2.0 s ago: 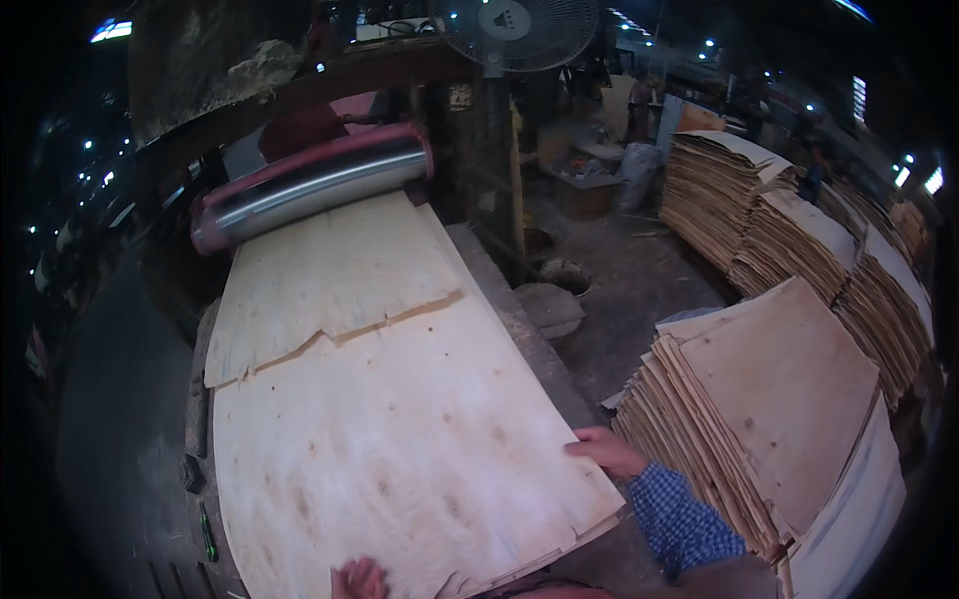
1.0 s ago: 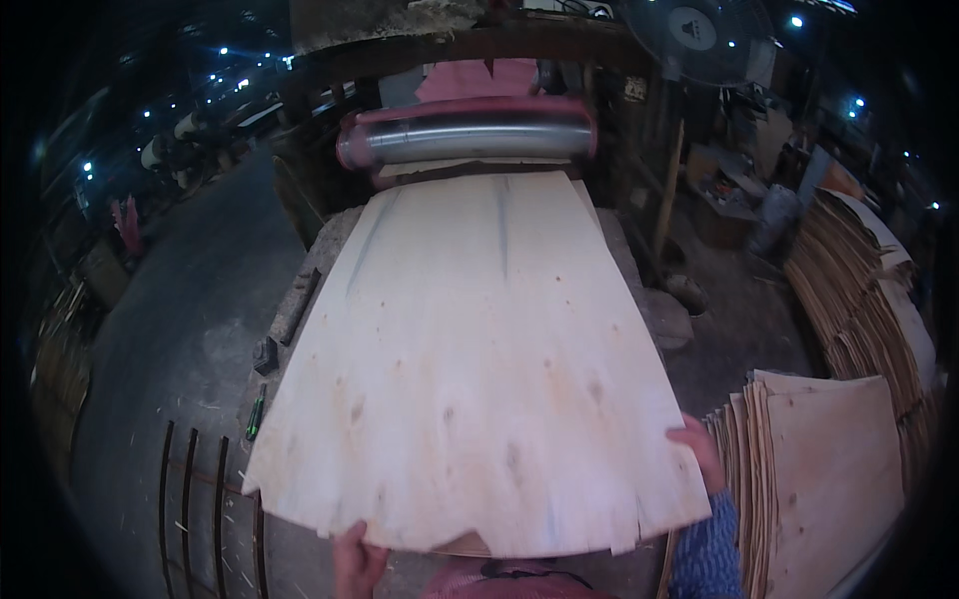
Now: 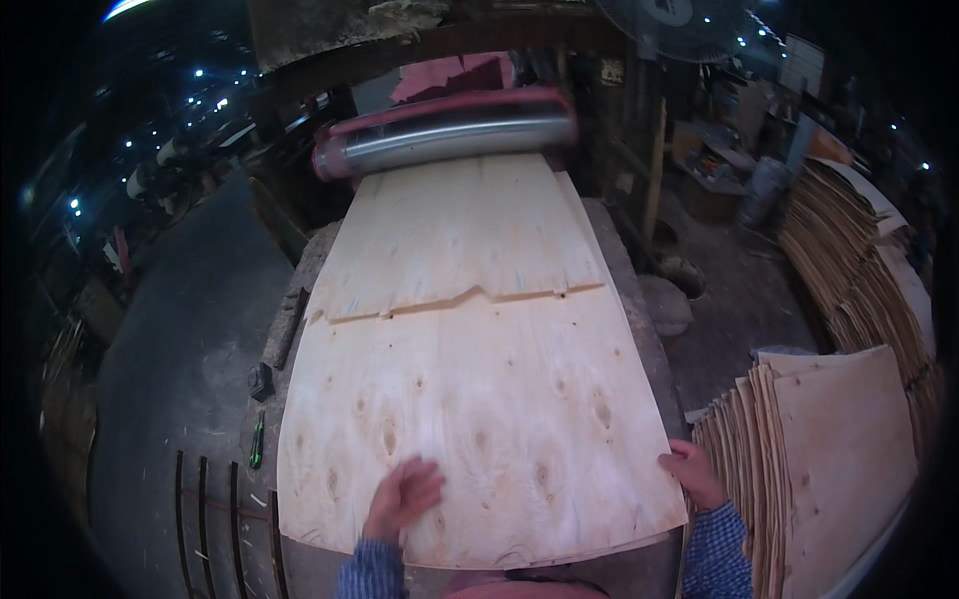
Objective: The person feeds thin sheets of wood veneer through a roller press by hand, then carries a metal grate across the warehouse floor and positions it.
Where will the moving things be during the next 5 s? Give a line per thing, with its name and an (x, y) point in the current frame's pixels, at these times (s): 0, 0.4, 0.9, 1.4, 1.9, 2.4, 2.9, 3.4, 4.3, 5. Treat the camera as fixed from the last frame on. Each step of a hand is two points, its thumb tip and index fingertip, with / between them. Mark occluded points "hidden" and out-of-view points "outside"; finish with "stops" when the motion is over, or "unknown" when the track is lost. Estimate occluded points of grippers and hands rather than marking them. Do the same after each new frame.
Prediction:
pale veneer sheet with triangular notch: (457, 232) (455, 205) (455, 175) hidden hidden hidden hidden hidden hidden hidden
pale knotty veneer sheet: (472, 412) (470, 373) (469, 368) (455, 314) (457, 258) (446, 211) (456, 182) hidden hidden hidden
pale veneer sheet with small round notch: hidden hidden hidden (478, 515) (478, 515) (470, 396) (459, 366) (456, 326) (459, 229) (453, 185)
grey-streaked veneer sheet: hidden hidden hidden hidden hidden hidden hidden (482, 527) (469, 419) (470, 379)
left hand: (405, 464)/(420, 457) (370, 542)/(401, 522) (393, 560)/(403, 546) (384, 448)/(396, 441) (403, 371)/(411, 371) (387, 559)/(419, 544) (382, 549)/(392, 532) (367, 467)/(378, 456) (396, 531)/(430, 529) (381, 563)/(401, 552)
right hand: (660, 463)/(655, 450) (675, 433)/(653, 417) (681, 470)/(661, 445) (655, 437)/(648, 431) (659, 476)/(666, 458) (667, 427)/(640, 409) (663, 466)/(646, 451) (667, 417)/(648, 413) (648, 448)/(635, 435) (679, 474)/(657, 454)

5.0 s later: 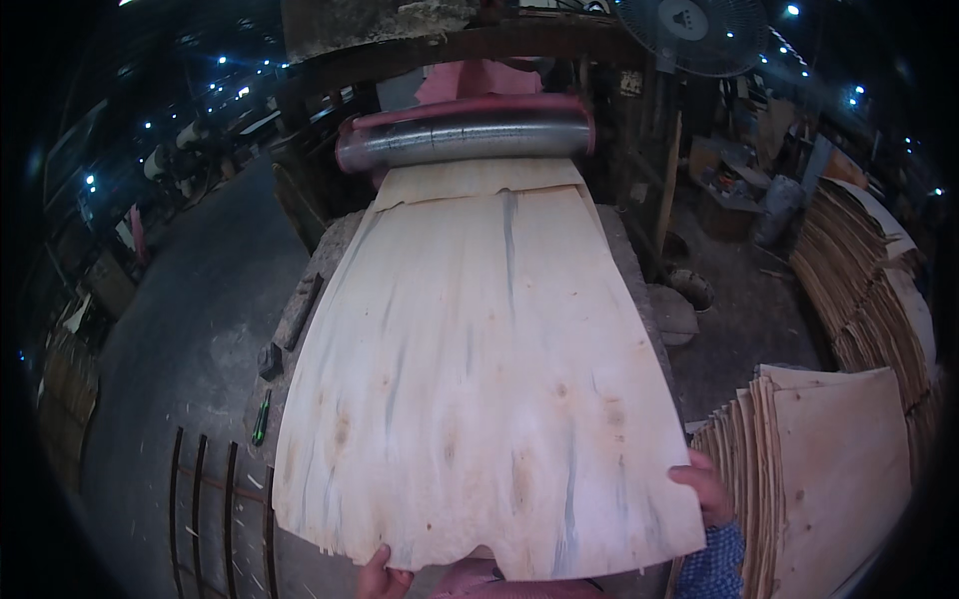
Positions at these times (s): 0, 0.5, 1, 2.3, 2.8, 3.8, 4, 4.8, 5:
grey-streaked veneer sheet: (479, 367) (458, 355) (417, 390) hidden hidden hidden hidden hidden hidden
left hand: (374, 542)/(394, 533) (406, 527)/(431, 534) (392, 513)/(406, 501) unknown
right hand: (677, 471)/(657, 450) (645, 474)/(638, 471) (638, 419)/(648, 394) outside outside outside outside outside unknown

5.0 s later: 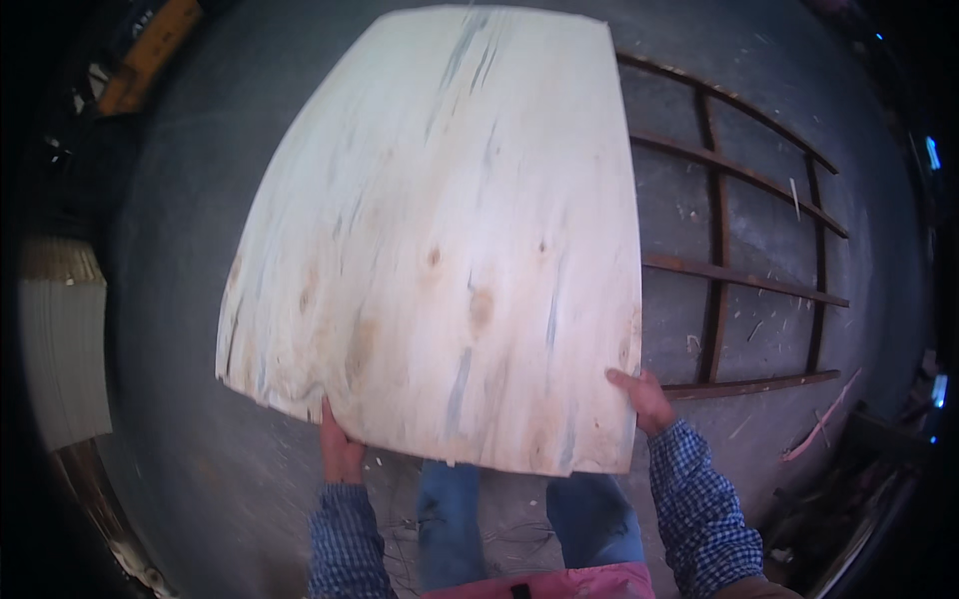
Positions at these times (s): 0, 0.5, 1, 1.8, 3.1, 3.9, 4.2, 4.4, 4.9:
thin bundle of blue-streaked veneer sheets: (457, 232) (564, 464) (615, 587) (647, 595) outside outside (783, 598) outside hidden
left hand: (329, 393)/(351, 378) (448, 572)/(450, 551) outside outside outside outside outside outside unknown
right hand: (612, 371)/(607, 363) (686, 500)/(678, 487) (707, 566)/(701, 554) (730, 576)/(730, 566) (730, 592)/(728, 582) outside outside outside unknown

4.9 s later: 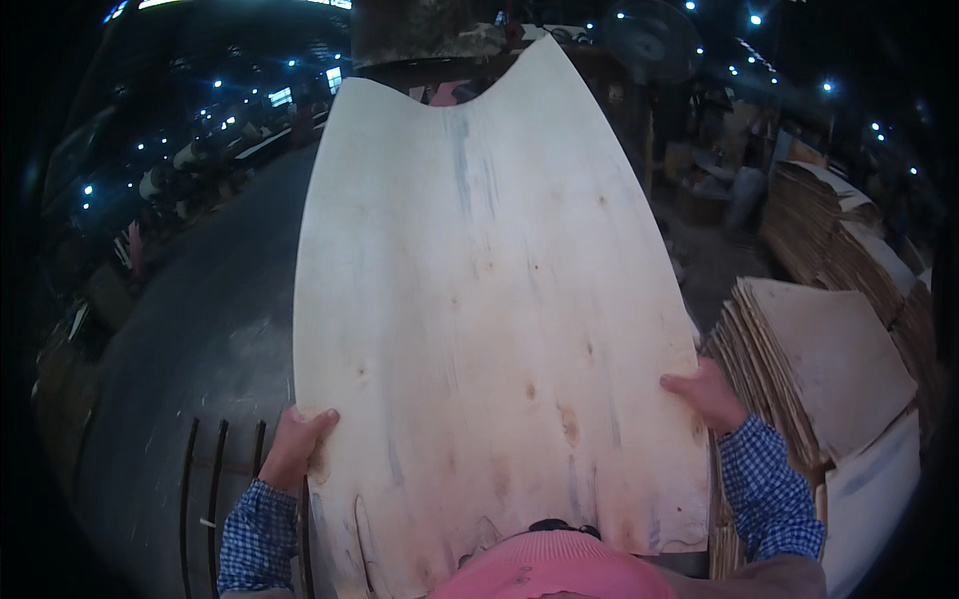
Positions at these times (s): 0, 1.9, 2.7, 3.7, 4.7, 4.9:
thin bundle of blue-streaked veneer sheets: (487, 322) (497, 291) (523, 276) (546, 261) (526, 272) (524, 263)
left hand: (335, 417)/(337, 410) (454, 410)/(462, 409) (444, 419)/(460, 405) (454, 388)/(473, 389) (461, 378)/(483, 376) (466, 375)/(485, 374)
right hand: (667, 383)/(664, 366) (679, 309)/(683, 314) (673, 323)/(674, 327) (678, 340)/(668, 337) (672, 249)/(665, 248) (582, 358)/(585, 328)

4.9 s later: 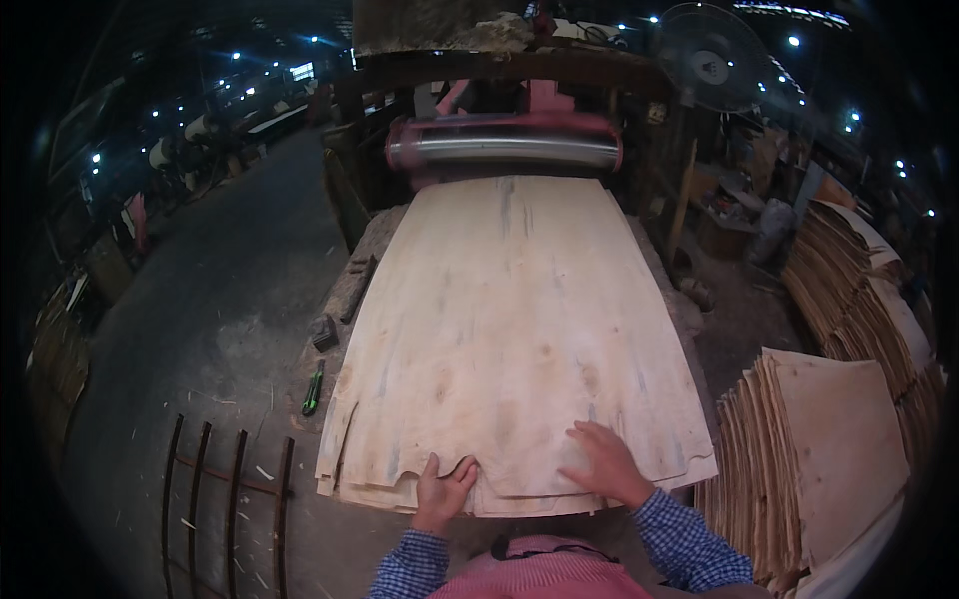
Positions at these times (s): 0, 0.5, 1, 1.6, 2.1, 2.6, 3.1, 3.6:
thin bundle of blue-streaked veneer sheets: (509, 329) (506, 322) (486, 328) (445, 341) (445, 344) (470, 342) (496, 313) (500, 305)
left hand: (429, 455)/(453, 451) (460, 461)/(469, 452) (420, 466)/(444, 449) (419, 452)/(426, 444) (428, 450)/(434, 441) (418, 464)/(432, 457) (412, 465)/(409, 454) (406, 446)/(414, 438)
right hand: (568, 469)/(577, 432) (587, 484)/(574, 445) (574, 483)/(566, 446) (580, 475)/(582, 433) (583, 471)/(584, 430) (596, 469)/(585, 437) (598, 477)/(587, 441) (583, 464)/(574, 428)

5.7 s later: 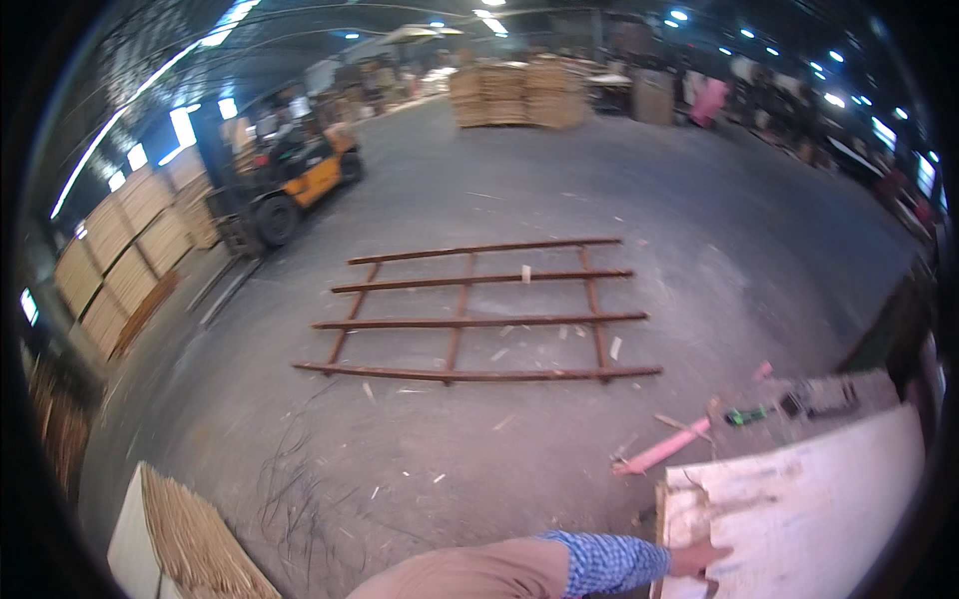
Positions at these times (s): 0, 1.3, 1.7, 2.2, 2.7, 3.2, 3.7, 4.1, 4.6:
veneer sheet with split edge: hidden (703, 590) (760, 569) (782, 572) (819, 571) (823, 573) (859, 493) hidden hidden
streaked veneer sheet with curved notch: hidden hidden hidden hidden hidden hidden (715, 574) (742, 552) (783, 524)
left hand: (726, 557)/(731, 551) (638, 556)/(633, 559) (655, 554)/(660, 553) (700, 557)/(705, 565) (696, 558)/(708, 552) (686, 552)/(695, 546) (701, 510)/(702, 519) (641, 570)/(638, 569) (664, 563)/(660, 564)

